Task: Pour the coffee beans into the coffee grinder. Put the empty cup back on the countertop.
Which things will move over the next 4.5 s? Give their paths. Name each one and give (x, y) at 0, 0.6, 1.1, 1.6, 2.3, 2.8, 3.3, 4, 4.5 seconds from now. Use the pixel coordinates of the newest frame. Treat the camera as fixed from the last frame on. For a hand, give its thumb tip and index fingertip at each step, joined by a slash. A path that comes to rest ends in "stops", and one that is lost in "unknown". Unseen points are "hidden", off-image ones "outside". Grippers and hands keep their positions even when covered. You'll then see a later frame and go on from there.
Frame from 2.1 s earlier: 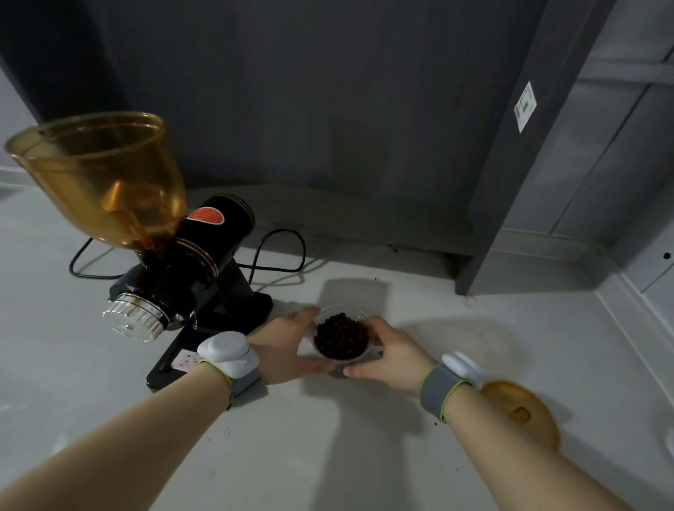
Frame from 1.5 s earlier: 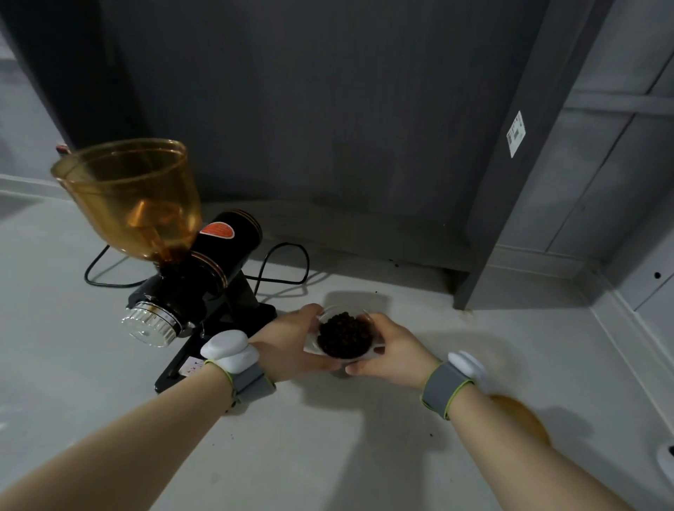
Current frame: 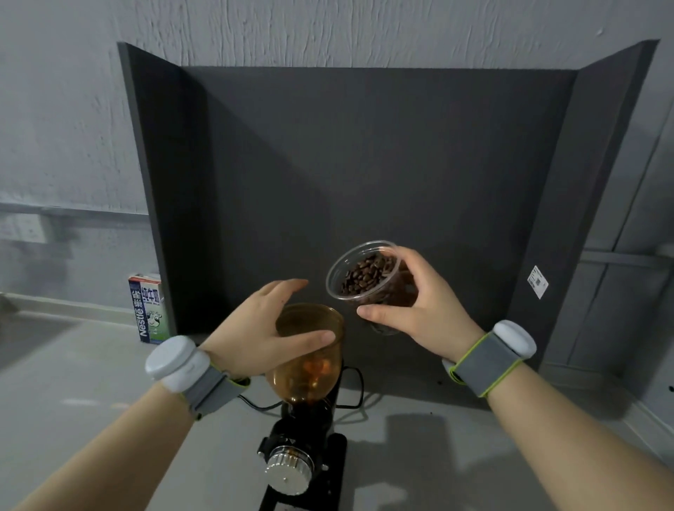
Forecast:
clear plastic cup: (371, 283) (334, 287) (324, 293) (319, 300) (310, 302) (320, 284) (352, 280) (451, 309) (499, 381)
coffee beans: (370, 278) (335, 295) (324, 303) (319, 313) (302, 370) stops
left hand: (333, 335)/(309, 275) (330, 341)/(316, 295) (330, 343)/(315, 292) (330, 342)/(314, 299) (326, 339)/(315, 295) (316, 331)/(307, 270) (351, 313)/(339, 245) (470, 344)/(440, 278) (519, 418)/(479, 352)
right hand: (358, 310)/(375, 249) (326, 326)/(331, 255) (320, 330)/(314, 256) (319, 331)/(310, 258) (323, 318)/(292, 263) (313, 319)/(314, 241) (346, 301)/(367, 251) (460, 333)/(456, 279) (550, 406)/(543, 369)

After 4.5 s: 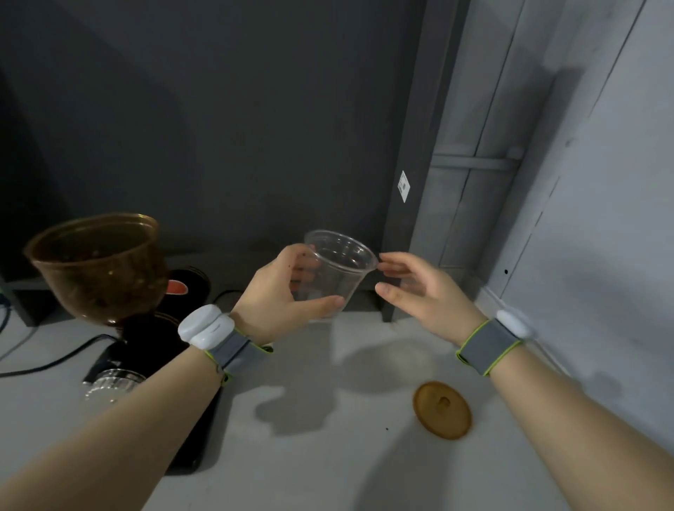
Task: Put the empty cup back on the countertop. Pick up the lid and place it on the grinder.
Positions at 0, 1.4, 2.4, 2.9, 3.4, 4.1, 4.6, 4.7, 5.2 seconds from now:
clear plastic cup: (332, 273) (312, 365) (321, 363) stops
round amber grinder lid: (442, 410) (442, 407) (416, 348) (346, 291) (241, 230) (72, 181) (16, 208) (35, 220) (49, 233)
left hand: (342, 302)/(319, 249) (333, 395)/(308, 360) (343, 348)/(309, 312) (327, 285)/(319, 272) (209, 219)/(228, 204) (28, 171)/(56, 161) outside/(14, 188) (32, 277)/(43, 205) (102, 304)/(102, 241)
right hand: (375, 288)/(377, 258) (434, 396)/(449, 398) (408, 335)/(433, 341) (340, 280)/(367, 285) (239, 221)/(268, 218) (70, 228)/(101, 146) (33, 247)/(62, 181) (40, 254)/(65, 191) (53, 259)/(73, 206)

